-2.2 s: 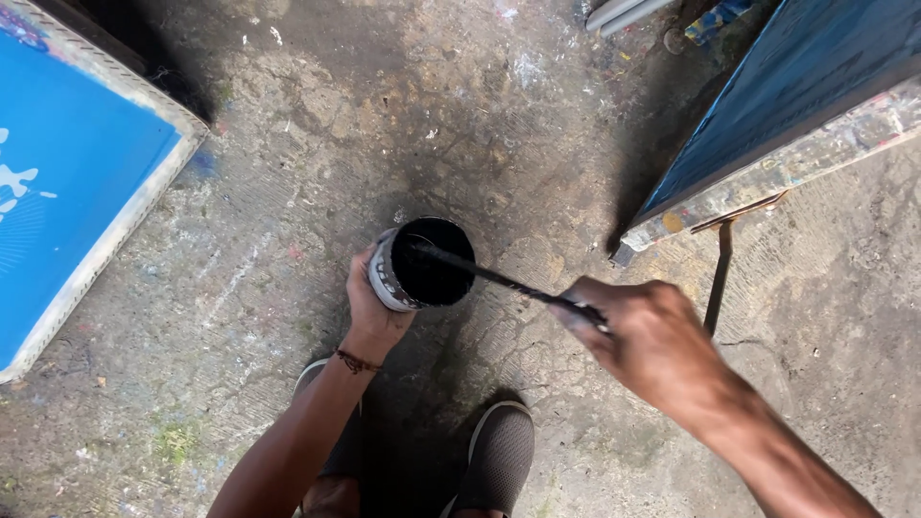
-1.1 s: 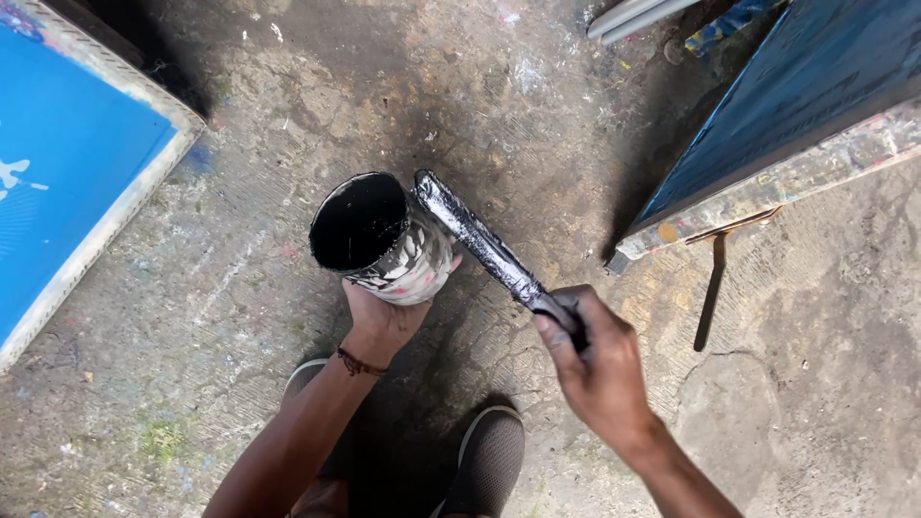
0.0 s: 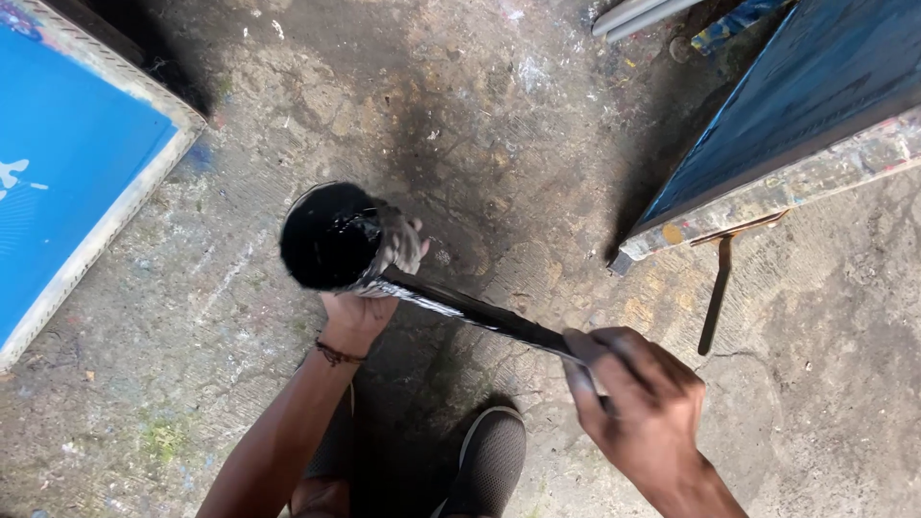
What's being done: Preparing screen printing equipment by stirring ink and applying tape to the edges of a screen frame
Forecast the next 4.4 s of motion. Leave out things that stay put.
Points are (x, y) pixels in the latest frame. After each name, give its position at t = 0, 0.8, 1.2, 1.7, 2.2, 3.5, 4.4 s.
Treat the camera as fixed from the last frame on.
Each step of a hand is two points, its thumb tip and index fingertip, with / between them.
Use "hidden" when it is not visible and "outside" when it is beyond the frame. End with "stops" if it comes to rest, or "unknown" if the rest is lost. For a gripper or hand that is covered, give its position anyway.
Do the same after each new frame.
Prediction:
white cup of black ink: (345, 240) (361, 304) (369, 273) (352, 286) (369, 312) (401, 263) (441, 238)
ink-covered spatula: (482, 315) (472, 304) (498, 334) (541, 327) (476, 308) (495, 284) (471, 277)
left hand: (347, 244)/(380, 208) (353, 229)/(388, 223) (342, 236)/(382, 221) (315, 243)/(386, 227) (343, 250)/(385, 230) (348, 250)/(403, 227) (394, 248)/(438, 234)
right hand: (564, 351)/(569, 337) (509, 361)/(516, 368) (561, 372)/(571, 358) (587, 364)/(594, 356) (509, 362)/(514, 374) (564, 327)/(561, 302) (498, 334)/(493, 336)

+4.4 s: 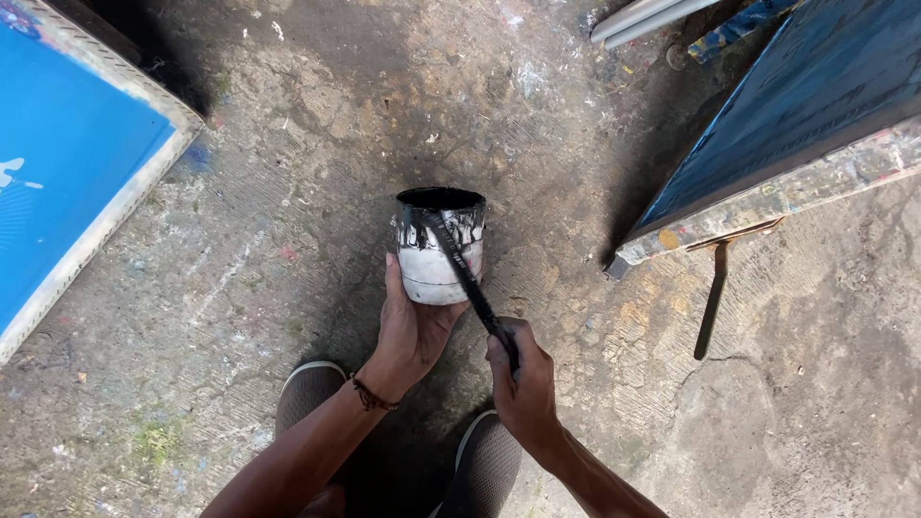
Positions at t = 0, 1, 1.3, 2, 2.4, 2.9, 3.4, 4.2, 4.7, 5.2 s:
white cup of black ink: (439, 246) (447, 255) (437, 252) (441, 254) (429, 252) (437, 259) (433, 294) (413, 269) (360, 315) (399, 316)
ink-covered spatula: (469, 285) (494, 273) (531, 286) (508, 302) (525, 293) (513, 304) (558, 305) (496, 347) (508, 330) (495, 347)
left hand: (392, 257)/(436, 242) (408, 271)/(383, 264) (391, 263)/(368, 265) (383, 257)/(432, 247) (374, 255)/(425, 244) (380, 261)/(408, 250) (394, 268)/(409, 239) (349, 236)/(379, 222) (334, 251)/(372, 241) (357, 260)/(390, 246)
right hand: (496, 343)/(492, 344) (517, 337)/(511, 340) (573, 325)/(570, 314) (534, 353)/(529, 357) (561, 341)/(558, 337) (548, 353)/(544, 357) (605, 345)/(608, 344) (549, 375)/(552, 361) (545, 386)/(545, 397) (540, 396)/(533, 396)

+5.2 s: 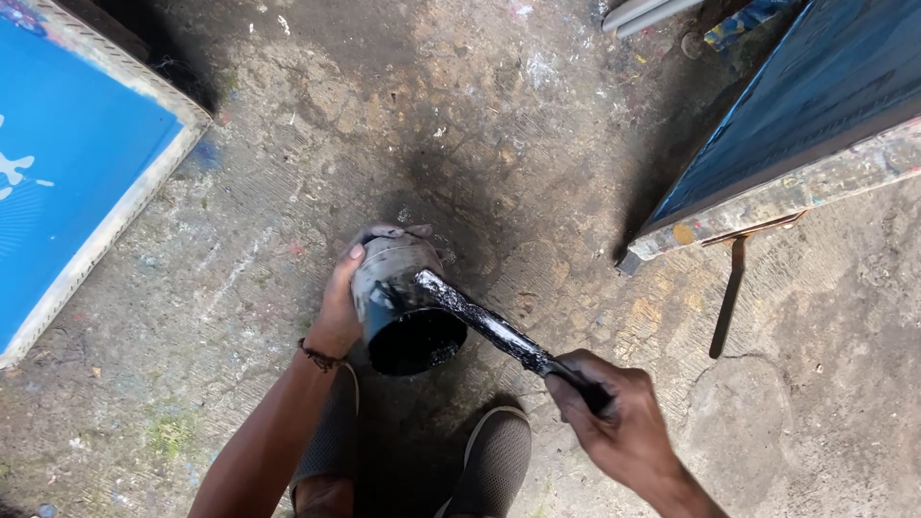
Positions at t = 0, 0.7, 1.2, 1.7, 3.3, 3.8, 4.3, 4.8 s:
white cup of black ink: (407, 304) (449, 295) (448, 309) (449, 293) (467, 303) (463, 323) (464, 317) (454, 301)
ink-covered spatula: (504, 335) (528, 300) (471, 321) (529, 286) hidden (505, 289) (488, 275) (525, 300)
left hand: (364, 247)/(398, 232) (409, 256)/(436, 279) (432, 267)/(450, 295) (404, 253)/(429, 260) (445, 285)/(465, 310) (440, 289)/(471, 309) (437, 283)/(456, 305) (406, 264)/(430, 264)
right hand: (549, 386)/(542, 385) (606, 330)/(575, 309) (547, 346)/(521, 331) (581, 291)/(570, 295) (472, 361)/(498, 349) (568, 294)/(530, 273) (522, 273)/(525, 277) (562, 294)/(563, 314)

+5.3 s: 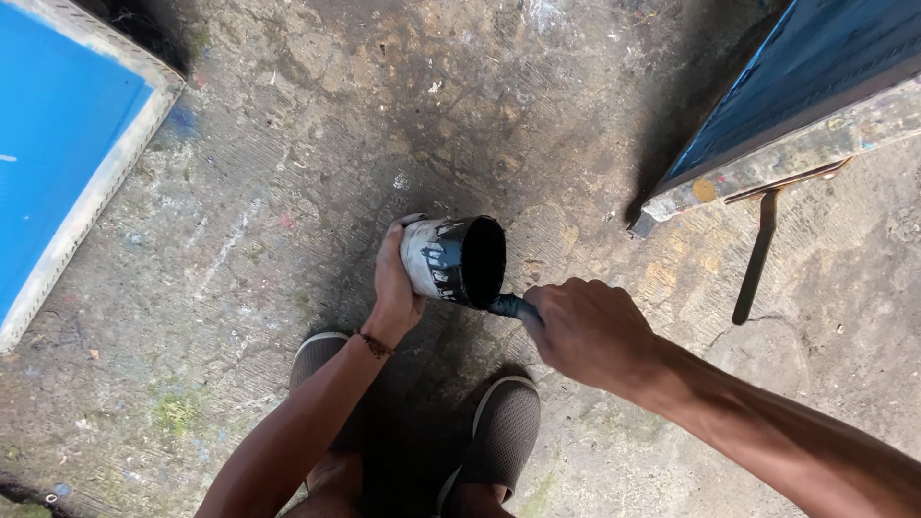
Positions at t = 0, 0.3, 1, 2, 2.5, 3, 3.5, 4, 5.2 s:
white cup of black ink: (453, 262) (476, 288) (482, 287) (481, 292) (469, 289) (474, 279) (478, 281) (484, 288) (466, 221)
ink-covered spatula: (508, 305) (508, 300) (509, 240) (509, 297) (524, 318) (591, 346) (563, 324) (566, 332) (472, 114)
left hand: (399, 223)/(418, 215) (437, 235)/(453, 241) (450, 245)/(460, 268) (447, 243)/(470, 253) (446, 228)/(478, 229) (438, 221)/(471, 221) (441, 224)/(476, 227) (450, 226)/(481, 231) (423, 195)/(453, 212)
right hand: (530, 319)/(539, 324) (520, 285)/(538, 302) (543, 236)/(556, 247) (515, 281)/(542, 304) (504, 340)/(492, 311) (586, 355)/(574, 333) (569, 333)/(551, 317) (579, 349)/(562, 330) (475, 302)/(522, 164)

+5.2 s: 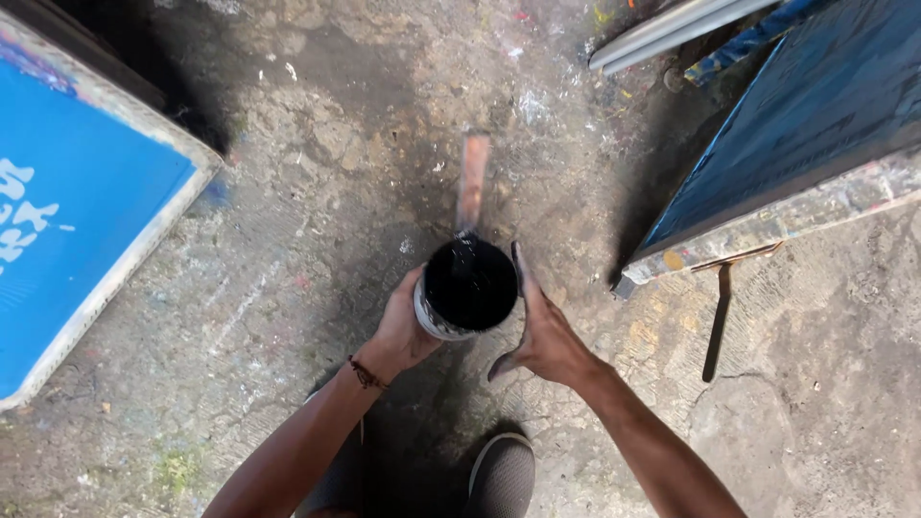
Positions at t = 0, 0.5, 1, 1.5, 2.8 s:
white cup of black ink: (466, 289) (471, 192) (498, 134) hidden hidden
left hand: (426, 266)/(454, 281) (424, 174)/(422, 193) (433, 179)/(424, 163) (425, 188)/(421, 171) (422, 178)/(413, 158)
right hand: (480, 371)/(518, 242) (441, 227)/(519, 173) (475, 149)/(522, 138) (560, 48)/(593, 47) (480, 138)/(509, 101)

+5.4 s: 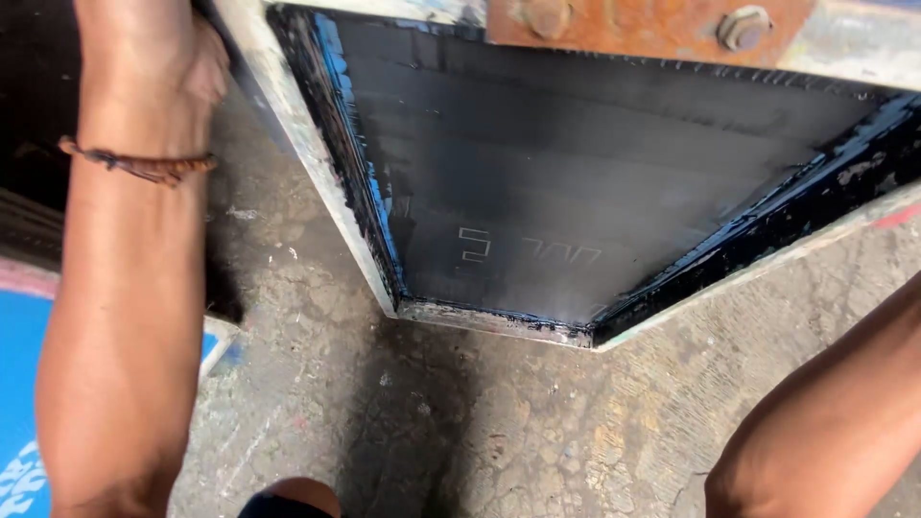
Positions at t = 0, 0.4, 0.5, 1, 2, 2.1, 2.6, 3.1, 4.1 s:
dark ink-stained screen frame: (561, 173) (586, 213) (593, 208) (632, 107) (625, 291) (634, 304) (535, 331) (460, 271) (199, 165)
bright blue screen frame: (29, 388) (29, 388) (29, 388) (29, 388) (29, 388) (29, 388) outside outside outside
left hand: outside/(284, 29) outside outside outside/(284, 30) outside outside unknown

